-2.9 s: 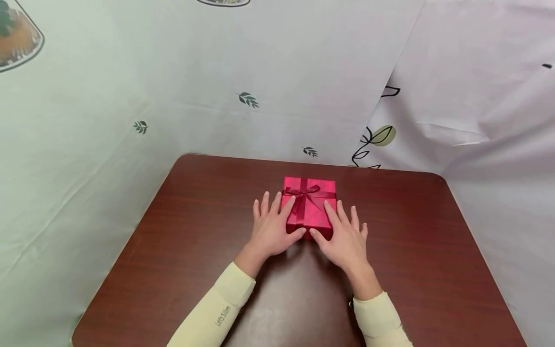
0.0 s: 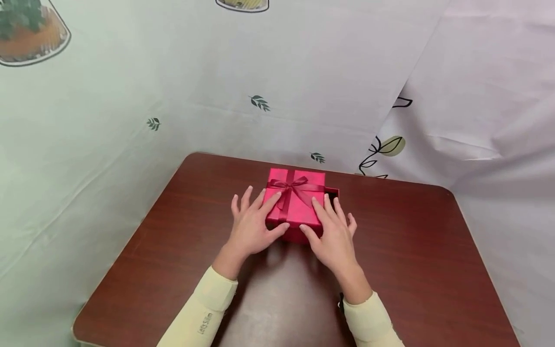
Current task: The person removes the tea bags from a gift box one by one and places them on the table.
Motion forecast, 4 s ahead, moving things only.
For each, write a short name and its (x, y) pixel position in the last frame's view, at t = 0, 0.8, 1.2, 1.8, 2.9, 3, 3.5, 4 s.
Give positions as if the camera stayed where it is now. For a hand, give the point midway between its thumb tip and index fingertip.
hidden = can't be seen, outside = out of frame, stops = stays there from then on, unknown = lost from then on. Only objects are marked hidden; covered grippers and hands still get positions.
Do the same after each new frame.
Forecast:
red gift box lid with ribbon bow: (295, 197) (262, 195) (252, 196) (239, 200) (238, 208) stops
left hand: (279, 211) (246, 209) (236, 210) (224, 215) (221, 221) stops
right hand: (304, 216) (271, 213) (260, 213) (247, 217) (241, 224) (241, 225) (240, 226) (245, 225)

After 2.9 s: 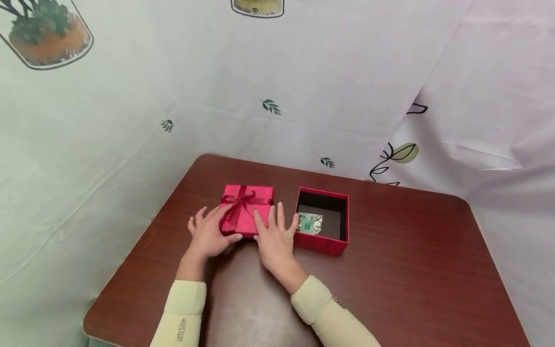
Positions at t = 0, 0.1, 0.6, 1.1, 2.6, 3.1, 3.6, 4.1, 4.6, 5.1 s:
left hand: (230, 223) (229, 223) (228, 225) (230, 225) (232, 227) (236, 220) (248, 219) (266, 216) (285, 217) (302, 218)
right hand: (250, 227) (249, 228) (248, 229) (253, 228) (250, 231) (248, 225) (258, 216) (279, 209) (298, 208) (317, 209)

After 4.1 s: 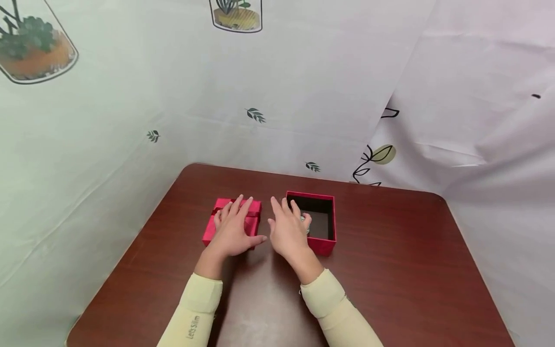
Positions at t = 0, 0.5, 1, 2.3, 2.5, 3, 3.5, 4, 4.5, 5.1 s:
left hand: (253, 220) (272, 219) (288, 219) (297, 221) stops
right hand: (265, 211) (284, 210) (302, 210) (305, 219) (305, 219) (303, 218) (297, 219) (296, 223) (295, 221) (299, 216)

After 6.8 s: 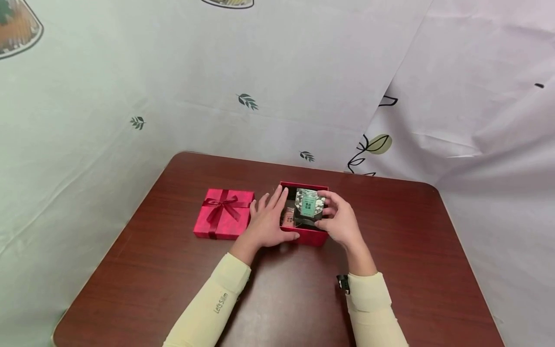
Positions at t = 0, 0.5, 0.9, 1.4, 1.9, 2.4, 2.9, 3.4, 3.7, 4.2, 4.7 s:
tea bag with teal label: (309, 207) (318, 208) (327, 211) (337, 216) (348, 220) (349, 226) stops
right hand: (314, 209) (323, 212) (332, 216) (344, 221) (356, 226) (358, 229) stops

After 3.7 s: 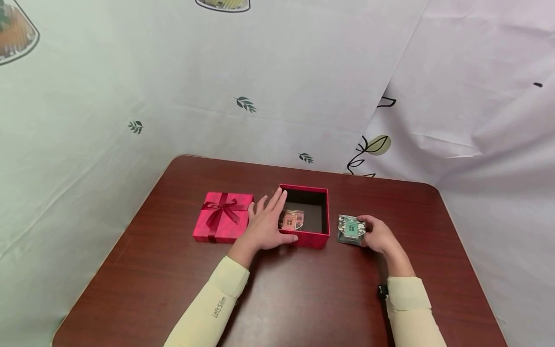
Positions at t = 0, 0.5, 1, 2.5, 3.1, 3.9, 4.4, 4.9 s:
right hand: (360, 232) (360, 230) (361, 230) (344, 208) (329, 205) (303, 212) (295, 215) (291, 217)

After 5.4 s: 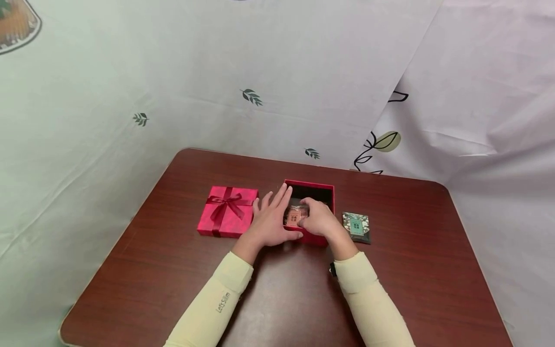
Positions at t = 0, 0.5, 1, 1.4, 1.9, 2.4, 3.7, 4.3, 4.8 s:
tea bag with orange label: (296, 216) (295, 216) (296, 217) (297, 216) (297, 214) (300, 211) (312, 209) (315, 208) (319, 209)
right hand: (295, 214) (295, 214) (295, 215) (294, 215) (293, 213) (296, 209) (310, 206) (315, 206) (319, 207)

